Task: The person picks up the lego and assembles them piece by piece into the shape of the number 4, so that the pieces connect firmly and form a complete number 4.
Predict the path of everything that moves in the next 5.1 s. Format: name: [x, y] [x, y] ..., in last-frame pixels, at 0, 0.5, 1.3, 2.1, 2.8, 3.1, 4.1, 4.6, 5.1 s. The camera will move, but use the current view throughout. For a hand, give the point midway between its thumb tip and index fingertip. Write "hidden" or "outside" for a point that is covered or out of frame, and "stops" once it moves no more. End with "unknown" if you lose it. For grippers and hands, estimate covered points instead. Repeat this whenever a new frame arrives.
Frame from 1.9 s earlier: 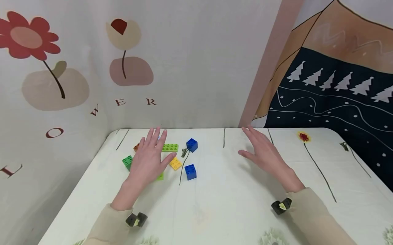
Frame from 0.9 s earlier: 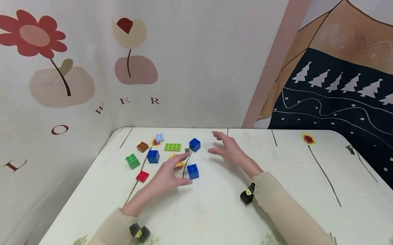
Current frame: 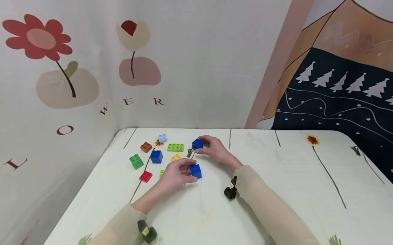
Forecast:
blue square brick: [198, 144] [198, 144] [198, 145] [205, 148] [221, 155] [225, 160] [228, 166] stops
blue square brick: [196, 171] [196, 171] [195, 171] [196, 172] [199, 172] [200, 171] [216, 159] [223, 158] [226, 159]
left hand: [191, 170] [192, 171] [191, 172] [191, 172] [194, 172] [196, 171] [211, 158] [218, 157] [221, 158]
right hand: [191, 144] [189, 143] [191, 145] [199, 148] [215, 155] [220, 161] [221, 166] stops

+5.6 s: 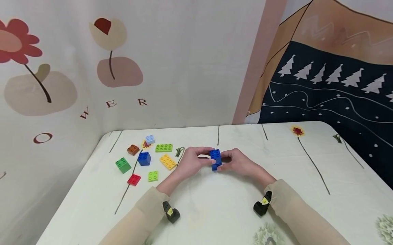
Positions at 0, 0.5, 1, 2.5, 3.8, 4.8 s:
left hand: [210, 156] [210, 156] [212, 156] [190, 154] [166, 162] [169, 161]

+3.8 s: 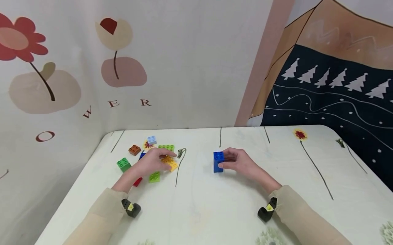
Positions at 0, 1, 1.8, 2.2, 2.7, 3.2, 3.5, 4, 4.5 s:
long yellow plate: [171, 163] [176, 161] [182, 154] [194, 158] [205, 153] [213, 154] stops
left hand: [168, 163] [170, 162] [178, 156] [191, 159] [203, 153] [209, 155] stops

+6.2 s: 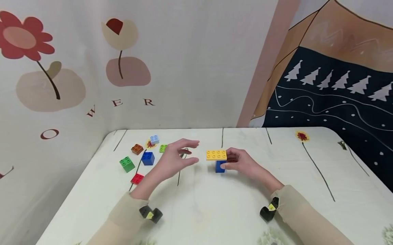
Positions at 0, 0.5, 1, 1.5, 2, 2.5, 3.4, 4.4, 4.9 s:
long lime green plate: [164, 148] [164, 148] [164, 148] [171, 147] [175, 149] [178, 150] [189, 158] [205, 153] [207, 152]
left hand: [194, 151] [165, 145] [168, 144] [171, 143] [170, 146] [174, 151] [187, 158] [203, 154] [205, 154]

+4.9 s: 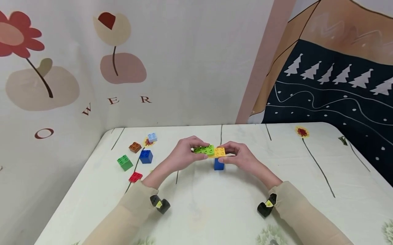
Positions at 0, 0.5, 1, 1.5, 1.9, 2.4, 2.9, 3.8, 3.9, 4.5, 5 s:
small lime green plate: [155, 175] [155, 175] [155, 175] [155, 175] [155, 175] [155, 175] [155, 175] [155, 175] [155, 174] [156, 174] [172, 164]
left hand: [203, 151] [204, 152] [204, 153] [204, 153] [204, 153] [190, 152] [159, 157] [153, 174] [153, 175] [153, 176] [169, 166]

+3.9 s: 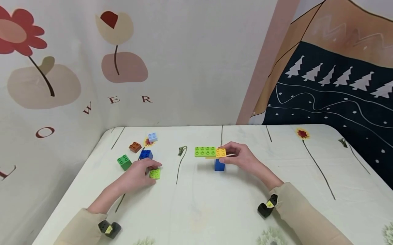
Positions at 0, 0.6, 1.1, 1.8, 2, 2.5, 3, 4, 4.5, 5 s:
small lime green plate: [155, 174] [157, 174] [173, 165] [193, 158] [196, 158] [201, 159] stops
left hand: [153, 175] [153, 177] [170, 167] [188, 160] [191, 159] [196, 157] [195, 154] [197, 149] stops

